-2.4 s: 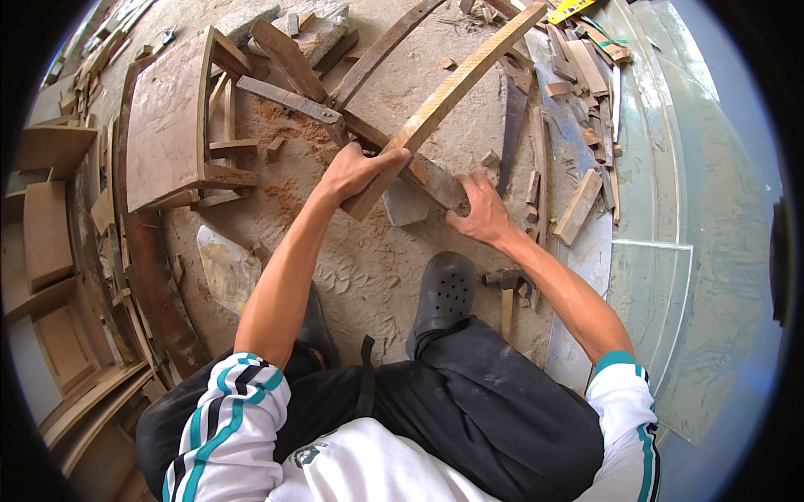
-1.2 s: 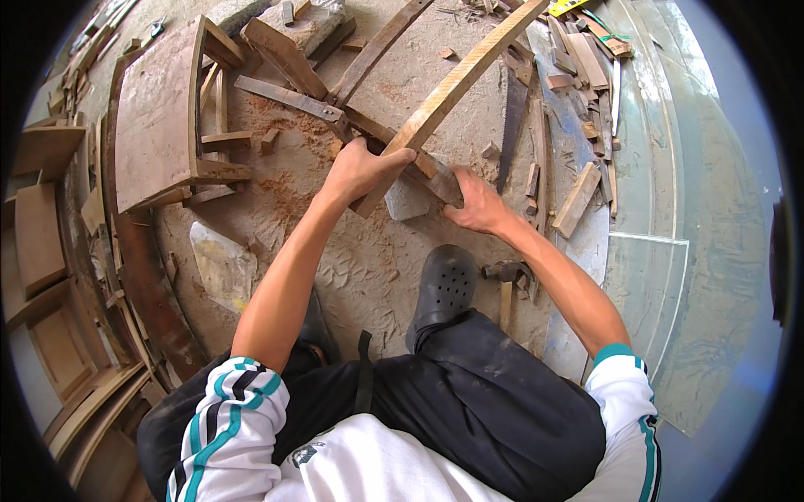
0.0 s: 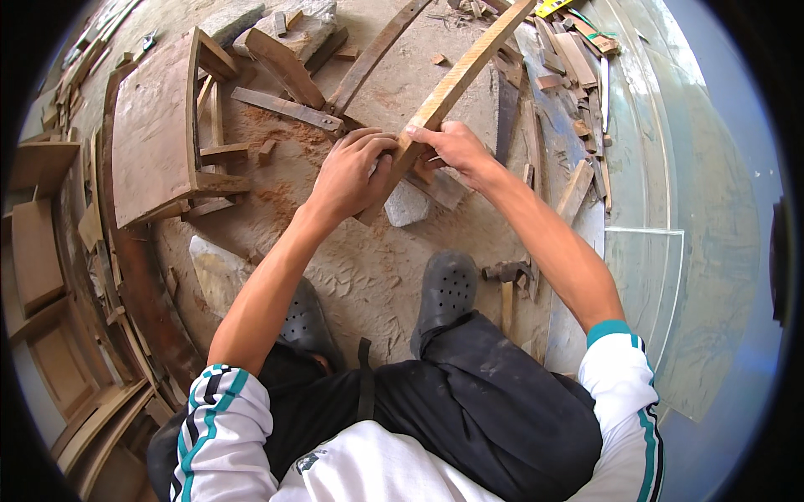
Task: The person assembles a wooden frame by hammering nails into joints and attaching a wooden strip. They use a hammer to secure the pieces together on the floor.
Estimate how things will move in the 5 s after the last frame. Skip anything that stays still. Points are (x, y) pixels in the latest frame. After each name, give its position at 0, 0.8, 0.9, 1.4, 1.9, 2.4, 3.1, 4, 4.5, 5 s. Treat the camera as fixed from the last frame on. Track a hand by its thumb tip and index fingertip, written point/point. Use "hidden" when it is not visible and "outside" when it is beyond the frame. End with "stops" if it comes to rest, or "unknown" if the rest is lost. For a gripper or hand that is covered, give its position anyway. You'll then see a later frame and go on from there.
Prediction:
left hand: (390, 159)/(395, 143) (397, 170)/(394, 138) (399, 173)/(396, 137) (399, 175)/(396, 141) (396, 173)/(396, 138) (359, 180)/(395, 140) (359, 226)/(391, 144) (359, 224)/(393, 143) (381, 219)/(394, 141) (411, 169)/(395, 148)
right hand: (410, 131)/(413, 143) (410, 133)/(416, 145) (411, 134)/(417, 145) (408, 133)/(413, 139) (410, 130)/(410, 137) (407, 131)/(410, 139) (419, 173)/(426, 157) (412, 182)/(414, 163) (415, 185)/(421, 164) (415, 177)/(419, 162)

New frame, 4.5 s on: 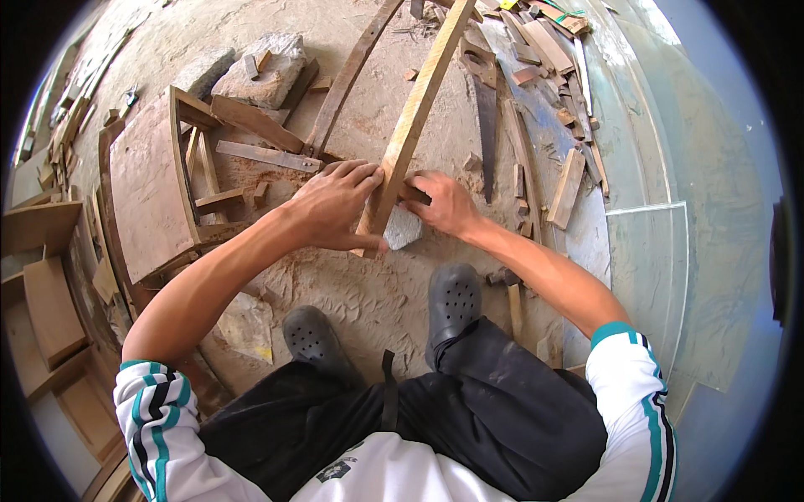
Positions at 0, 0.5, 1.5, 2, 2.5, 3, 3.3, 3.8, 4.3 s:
left hand: (375, 247)/(376, 169) (397, 194)/(378, 175) (387, 203)/(373, 178) (382, 196)/(368, 180) (385, 194)/(372, 176) (387, 193)/(370, 173) (389, 190)/(370, 169) (387, 193)/(370, 176) (383, 196)/(369, 178)
right hand: (405, 207)/(408, 185) (403, 200)/(405, 184) (396, 204)/(400, 188) (396, 206)/(396, 190) (398, 208)/(402, 187) (399, 206)/(400, 184) (417, 216)/(413, 186) (521, 146)/(520, 144) (556, 159)/(550, 150)

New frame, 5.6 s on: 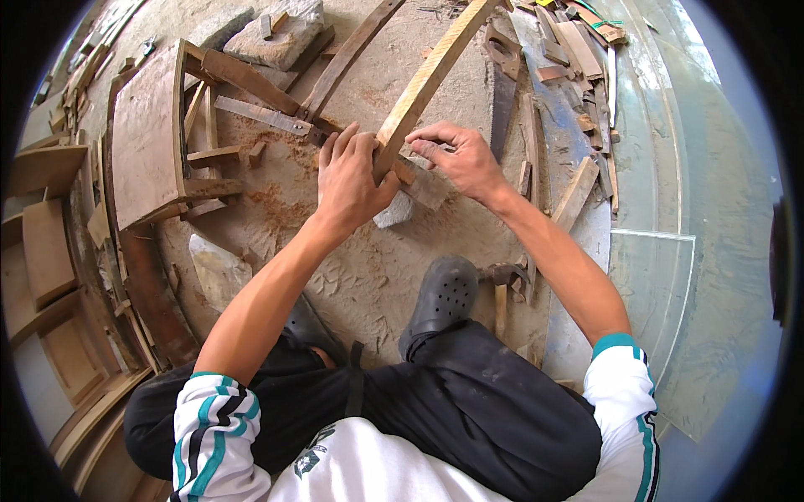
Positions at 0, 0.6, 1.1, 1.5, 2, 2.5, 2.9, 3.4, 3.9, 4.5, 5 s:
long pale wooden strip: (425, 83) (421, 86) (411, 100) (413, 102) (412, 97) (418, 95) (417, 98) (419, 94) (419, 94) (415, 101) (414, 101)
small metal nail: (417, 141) (392, 147) (381, 152) (395, 145) (392, 143) (389, 138) stops
left hand: (388, 171)/(373, 139) (389, 172)/(375, 140) (372, 169)/(372, 146) (379, 149)/(383, 143) (376, 149)/(388, 138) (374, 147)/(384, 135) (378, 145)/(381, 132) (376, 145)/(377, 132) (380, 147)/(382, 136) (392, 147)/(392, 137) (384, 144)/(382, 135)
right hand: (415, 143)/(410, 140) (395, 153)/(394, 144) (392, 156)/(389, 144) (400, 153)/(399, 141) (399, 153)/(400, 141) (393, 148)/(395, 137) (400, 151)/(390, 134) (404, 148)/(386, 133) (403, 153)/(386, 131) (519, 238)/(530, 240) (494, 287)/(512, 285)

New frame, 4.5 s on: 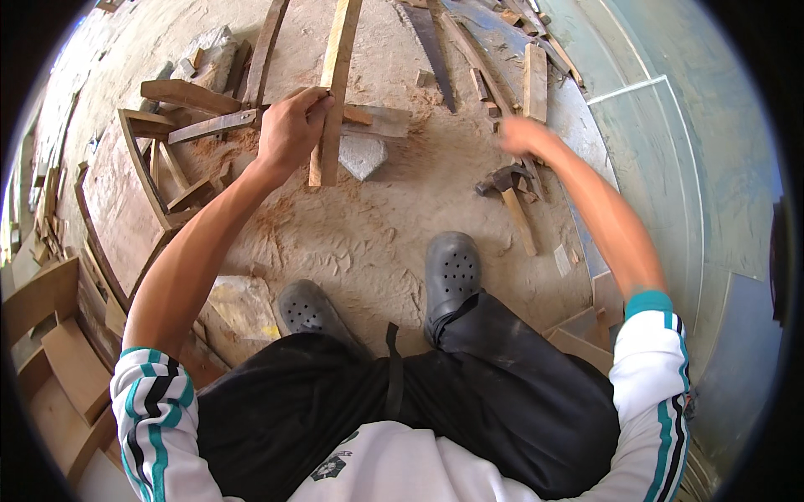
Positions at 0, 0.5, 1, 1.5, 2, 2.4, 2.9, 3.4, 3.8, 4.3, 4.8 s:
claw hammer with wooden handle: (511, 200) (515, 205) (516, 205) (513, 198) (502, 169) (425, 114) (380, 89) (366, 84) (372, 77) (374, 88) (396, 79)
left hand: (337, 97)/(335, 91) (330, 98)/(326, 94) (330, 99)/(327, 95) (330, 101)/(328, 96) (334, 101)/(333, 92) (332, 104)/(333, 92) (333, 104)/(335, 90) (334, 105)/(336, 90) (334, 105)/(336, 92) (332, 106)/(335, 95) (336, 123)/(311, 102)
right hand: (504, 142)/(516, 141) (505, 201)/(521, 194) (507, 203)/(520, 195) (503, 203)/(521, 194) (494, 175)/(504, 170) (425, 106)/(423, 120) (384, 86)/(394, 73) (376, 88)/(382, 82) (376, 83)/(382, 78) (376, 90)/(388, 88) (382, 86)/(391, 83)

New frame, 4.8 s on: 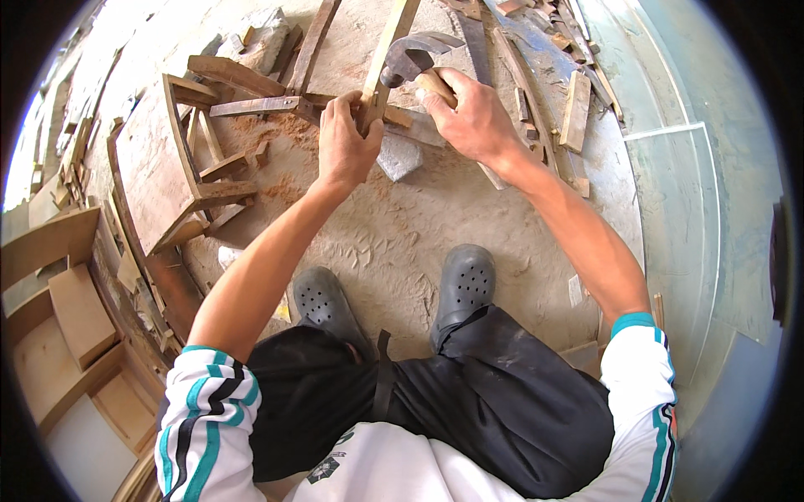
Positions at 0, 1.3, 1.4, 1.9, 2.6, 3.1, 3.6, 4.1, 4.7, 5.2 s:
claw hammer with wooden handle: (442, 93) (443, 96) (441, 99) (455, 104) (430, 122) (429, 120) (429, 122) (455, 97) (449, 83) (448, 86)
left hand: (377, 122)/(356, 98) (380, 145)/(364, 138) (382, 144)/(365, 137) (377, 143)/(358, 130) (378, 153)/(359, 140) (380, 149)/(360, 137) stops
right hand: (427, 95)/(436, 93) (423, 95)/(433, 87) (422, 97)/(433, 90) (427, 102)/(440, 99) (404, 123)/(408, 107) (403, 118)/(407, 107) (403, 119)/(409, 107) (418, 92)/(427, 79) (409, 89)/(419, 82) (410, 89)/(424, 89)

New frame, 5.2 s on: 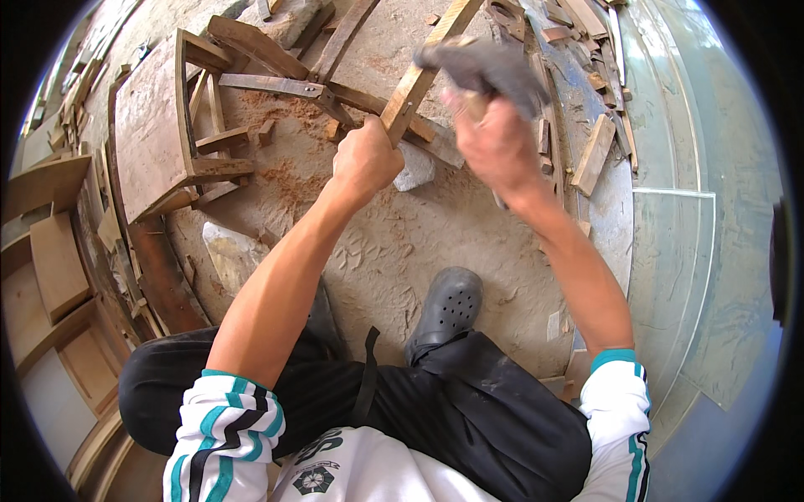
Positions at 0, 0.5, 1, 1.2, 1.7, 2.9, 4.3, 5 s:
claw hammer with wooden handle: (482, 110) (462, 131) (464, 145) (496, 125) (455, 108) (485, 116) (468, 114) (507, 65)
right hand: (442, 105)/(455, 107) (435, 116)/(444, 115) (448, 136)/(458, 147) (470, 118)/(483, 128) (441, 98)/(450, 101) (453, 107)/(467, 111) (437, 114)/(450, 114) (463, 63)/(470, 61)

